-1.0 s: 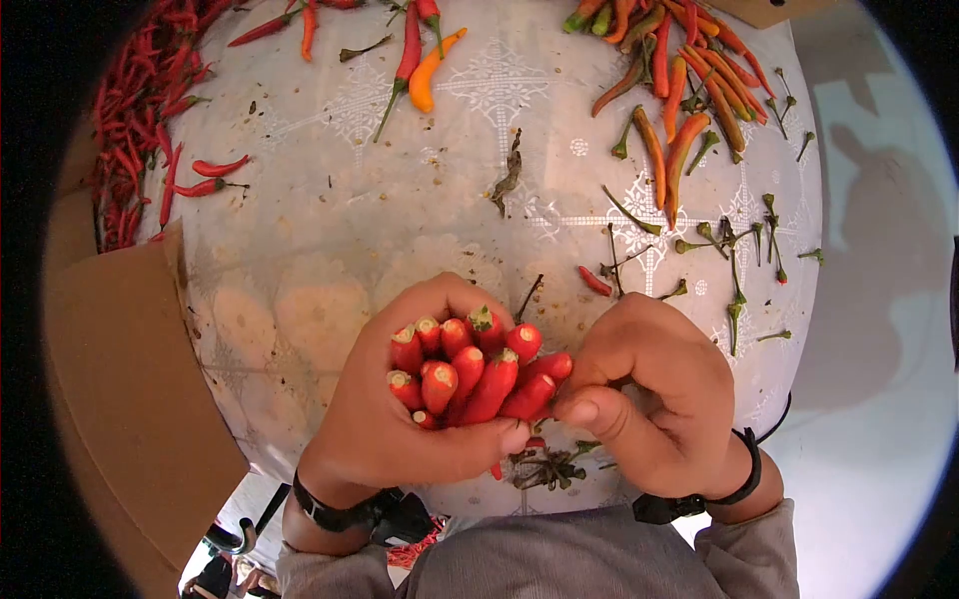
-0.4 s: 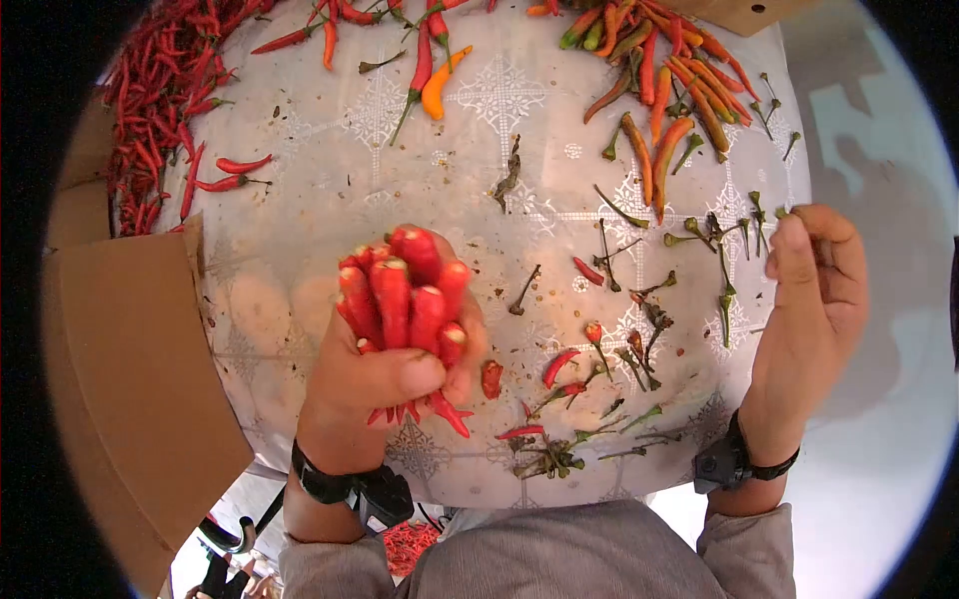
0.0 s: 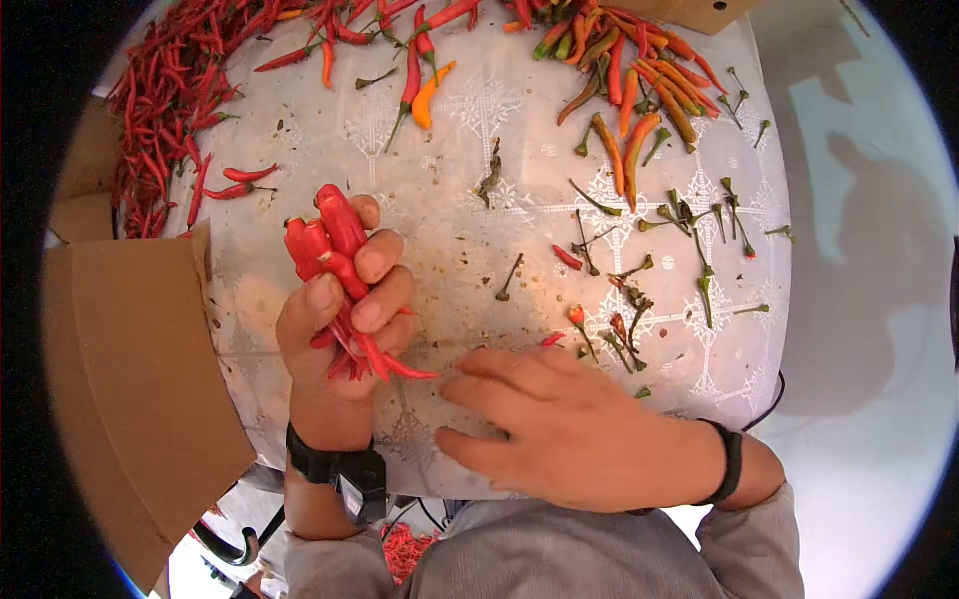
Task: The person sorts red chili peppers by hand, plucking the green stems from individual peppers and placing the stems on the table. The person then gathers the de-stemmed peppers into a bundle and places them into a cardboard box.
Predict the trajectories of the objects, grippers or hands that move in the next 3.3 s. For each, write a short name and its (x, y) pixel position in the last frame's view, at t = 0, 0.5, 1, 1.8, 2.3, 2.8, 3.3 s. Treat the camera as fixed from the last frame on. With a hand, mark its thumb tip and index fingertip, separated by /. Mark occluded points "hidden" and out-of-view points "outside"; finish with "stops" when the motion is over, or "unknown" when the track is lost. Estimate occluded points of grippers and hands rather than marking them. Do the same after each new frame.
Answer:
bunch of red chili peppers: (343, 280) (341, 280) (331, 282) (345, 289) (346, 301) (358, 307) (365, 321)
clump of green stems and chili scraps: (617, 326) (617, 326) (626, 340) (803, 263) hidden hidden hidden
left hand: (321, 293)/(375, 207) (323, 282)/(373, 202) (310, 279)/(368, 205) (323, 282)/(382, 211) (332, 290)/(379, 221) (353, 291)/(382, 232) (380, 319)/(390, 243)
right hand: (504, 464)/(471, 441) (491, 242)/(477, 173) (514, 456)/(497, 416) (825, 250)/(830, 237) (699, 398)/(694, 387) (535, 447)/(520, 425) (794, 380)/(795, 369)

